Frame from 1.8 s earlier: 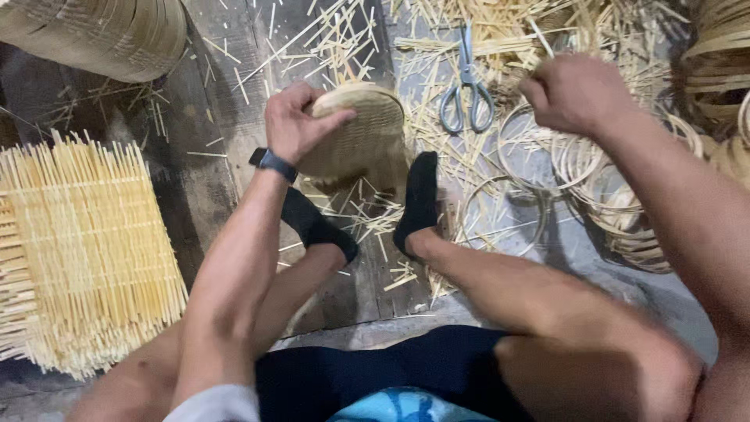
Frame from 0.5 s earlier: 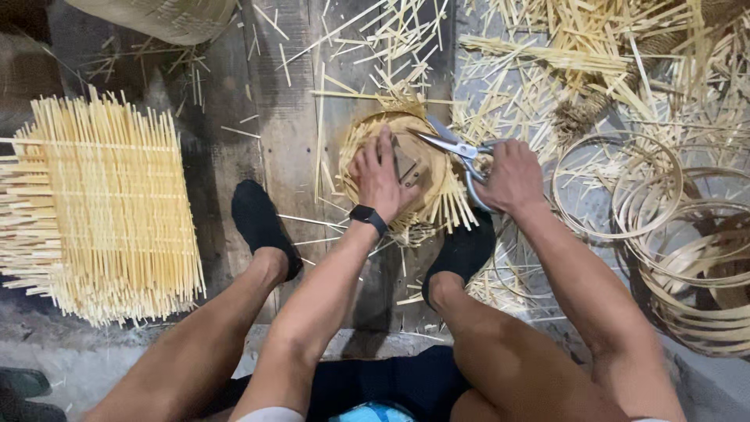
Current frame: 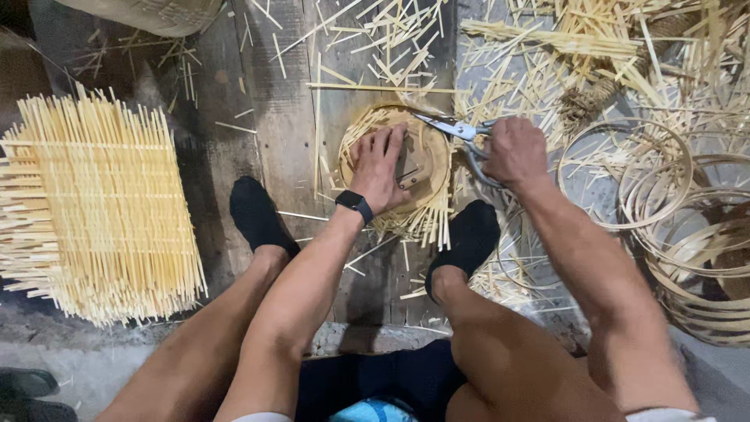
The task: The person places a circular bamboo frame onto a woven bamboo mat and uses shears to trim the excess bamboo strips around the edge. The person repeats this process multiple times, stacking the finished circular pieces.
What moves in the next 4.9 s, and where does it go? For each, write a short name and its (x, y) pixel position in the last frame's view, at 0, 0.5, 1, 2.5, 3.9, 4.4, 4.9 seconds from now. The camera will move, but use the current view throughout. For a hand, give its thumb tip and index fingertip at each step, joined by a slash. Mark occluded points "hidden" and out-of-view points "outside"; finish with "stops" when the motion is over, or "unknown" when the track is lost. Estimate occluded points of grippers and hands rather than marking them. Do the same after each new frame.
large metal shears: (468, 134) (472, 134) (470, 129) (466, 127) (445, 130) (448, 131) (470, 120)
round wooden mold with handle: (402, 159) (395, 159) (397, 155) (394, 161) (391, 169) stops
left hand: (406, 197)/(404, 125) (409, 192)/(387, 125) (410, 191)/(371, 127) (405, 198)/(375, 131) (384, 207)/(409, 146) (392, 195)/(409, 153) (411, 197)/(402, 153)
right hand: (487, 148)/(505, 133) (484, 145)/(502, 134) (482, 149)/(503, 136) (481, 137)/(501, 124) (463, 149)/(489, 128) (470, 153)/(482, 137) (486, 136)/(506, 134)

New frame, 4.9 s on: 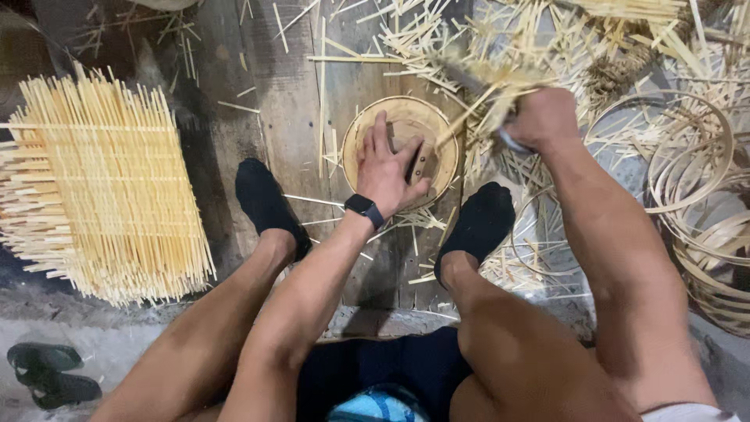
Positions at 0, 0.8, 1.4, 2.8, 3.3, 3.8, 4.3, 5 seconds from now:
large metal shears: (492, 103) (575, 54) stops
round wooden mold with handle: (402, 154) (415, 161) (411, 160) (443, 137) (540, 112) (529, 117) (524, 118) (522, 125)
round woven bamboo tray: (401, 154) (414, 159) (411, 160) (430, 125) (378, 128) (392, 69) (254, 30) outside
left hand: (426, 184)/(418, 137) (427, 105)/(420, 96) (366, 147)/(358, 143) (401, 133)/(403, 115) (339, 97)/(334, 91) (384, 145)/(397, 120) unknown
right hand: (509, 118)/(530, 116) (462, 145)/(468, 148) (463, 166)/(465, 166) (440, 160)/(431, 140) (512, 132)/(597, 81) (503, 137)/(576, 84) stops

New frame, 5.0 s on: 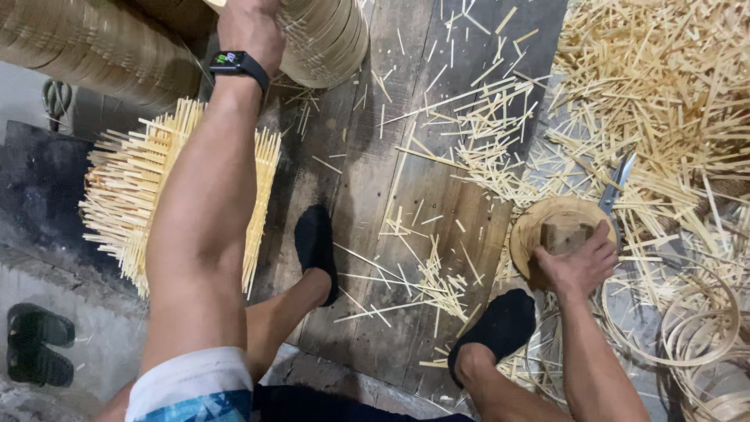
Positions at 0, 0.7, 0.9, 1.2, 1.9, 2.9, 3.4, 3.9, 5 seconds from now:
round wooden mold with handle: (562, 240) (460, 214) (462, 209) (461, 204) (461, 204) hidden hidden hidden hidden
woven bamboo mat: (229, 193) (229, 193) (229, 193) (229, 193) (199, 188) (469, 217) (481, 208) (482, 204) (481, 214)
left hand: (267, 11)/outside (378, 187)/(372, 174) (284, 195)/(242, 171) (265, 215)/(234, 203) (241, 204)/(238, 203) (437, 277)/(462, 263) (439, 225)/(424, 192) (450, 251)/(482, 223) (507, 163)/(523, 181)
right hand: (538, 247)/(610, 221) (496, 233)/(491, 228) (511, 238)/(501, 242) (514, 238)/(501, 245) (511, 246)/(499, 249) (540, 234)/(533, 224) (529, 228)/(538, 212) (538, 228)/(544, 223) (646, 325)/(651, 307)

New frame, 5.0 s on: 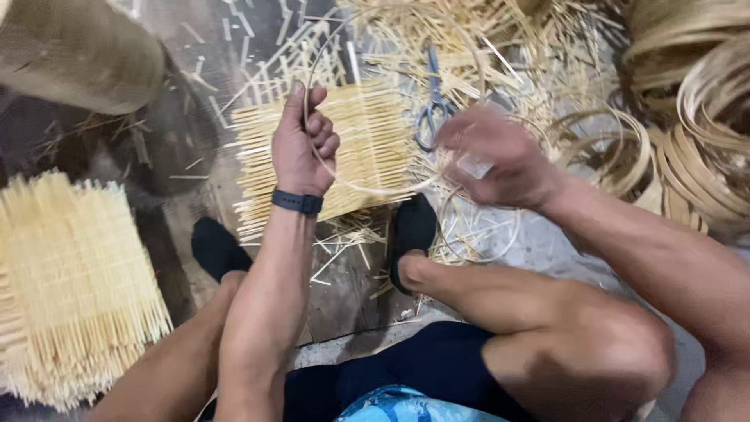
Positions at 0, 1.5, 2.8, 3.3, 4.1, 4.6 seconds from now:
thin bamboo hoop: (393, 100) (334, 155) (345, 153) (344, 148) (338, 156) (337, 163)
left hand: (295, 86)/(322, 97) (285, 167)/(278, 162) (325, 108)/(322, 100) (318, 105)/(315, 101) (314, 108)/(316, 106) (319, 110)/(310, 119)
right hand: (456, 156)/(448, 138) (380, 140)/(383, 133) (324, 215)/(316, 163) (322, 213)/(312, 171) (330, 169)/(320, 146) (348, 101)/(344, 108)

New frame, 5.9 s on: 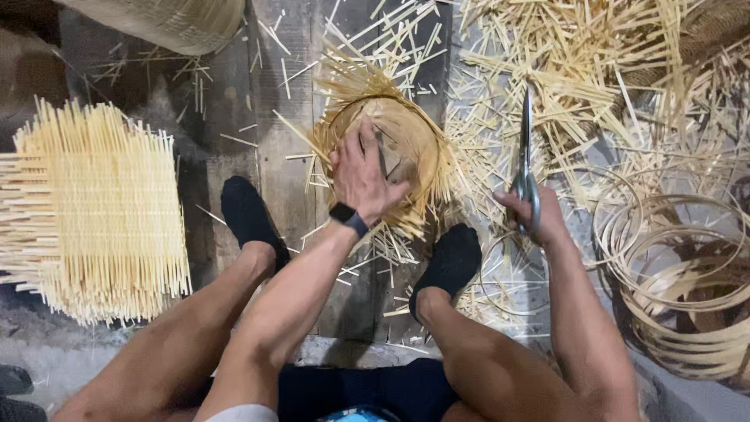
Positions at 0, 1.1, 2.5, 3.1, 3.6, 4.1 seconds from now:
large metal shears: (525, 170) (472, 175) (457, 157) (456, 153) (453, 156) (481, 181)
round wooden mold with handle: (389, 152) (391, 171) (385, 179) (382, 180) (383, 184) (385, 188)
woven bamboo mat: (384, 155) (388, 171) (379, 176) (379, 177) (381, 181) (383, 185)
thin bamboo hoop: (384, 152) (388, 173) (381, 177) (380, 180) (381, 183) (385, 187)
left hand: (404, 186)/(364, 120) (419, 194)/(385, 141) (414, 177)/(390, 146) (406, 203)/(400, 154) (394, 214)/(373, 148) (421, 208)/(370, 155)
right hand: (501, 192)/(513, 203) (470, 191)/(496, 183) (464, 177)/(489, 159) (476, 172)/(487, 158) (463, 169)/(473, 151) (480, 193)/(510, 176)

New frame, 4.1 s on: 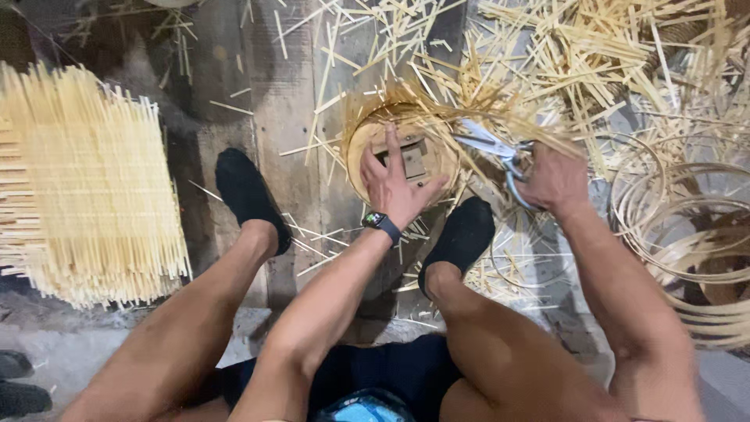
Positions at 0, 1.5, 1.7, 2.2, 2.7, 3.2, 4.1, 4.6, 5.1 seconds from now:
large metal shears: (504, 151) (463, 124) (477, 122) (503, 114) (547, 92) stops
round wooden mold with handle: (403, 158) (401, 161) (395, 160) (393, 157) (400, 170) (411, 170) (413, 151) (418, 141) (446, 155)
woven bamboo mat: (402, 155) (400, 160) (395, 159) (393, 156) (401, 165) (410, 168) (413, 151) (413, 136) (416, 140)
thin bamboo hoop: (403, 157) (400, 160) (395, 159) (393, 156) (401, 165) (410, 168) (413, 151) (413, 136) (416, 140)
left hand: (441, 180)/(389, 122) (401, 193)/(435, 154) (426, 195)/(420, 142) (404, 200)/(426, 156) (406, 121)/(393, 111) (386, 111)/(375, 102) (382, 190)/(388, 187) (378, 151)/(372, 135) (379, 131)/(382, 127)
right hand: (502, 164)/(534, 146) (488, 143)/(506, 127) (490, 140)/(512, 122) (514, 131)/(531, 129) (459, 154)/(464, 147) (457, 170)/(459, 170) (456, 177)/(451, 179) (511, 149)/(544, 115) (445, 183)/(471, 145)

